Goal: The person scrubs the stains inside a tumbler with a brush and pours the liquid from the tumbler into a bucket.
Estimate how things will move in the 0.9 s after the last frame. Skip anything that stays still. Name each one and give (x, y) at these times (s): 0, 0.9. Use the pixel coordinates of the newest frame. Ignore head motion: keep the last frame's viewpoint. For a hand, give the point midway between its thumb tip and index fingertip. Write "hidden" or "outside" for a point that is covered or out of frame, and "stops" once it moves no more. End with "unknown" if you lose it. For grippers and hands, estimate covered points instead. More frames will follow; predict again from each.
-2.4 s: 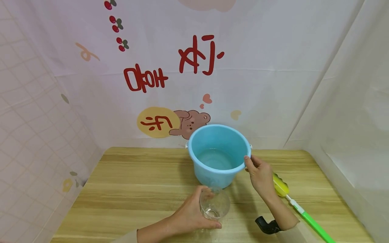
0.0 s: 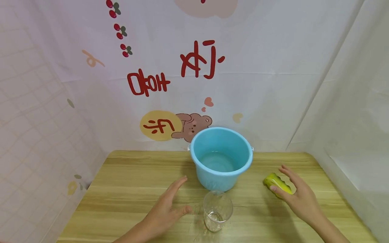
left hand: (191, 193) (160, 177)
right hand: (276, 179) (296, 191)

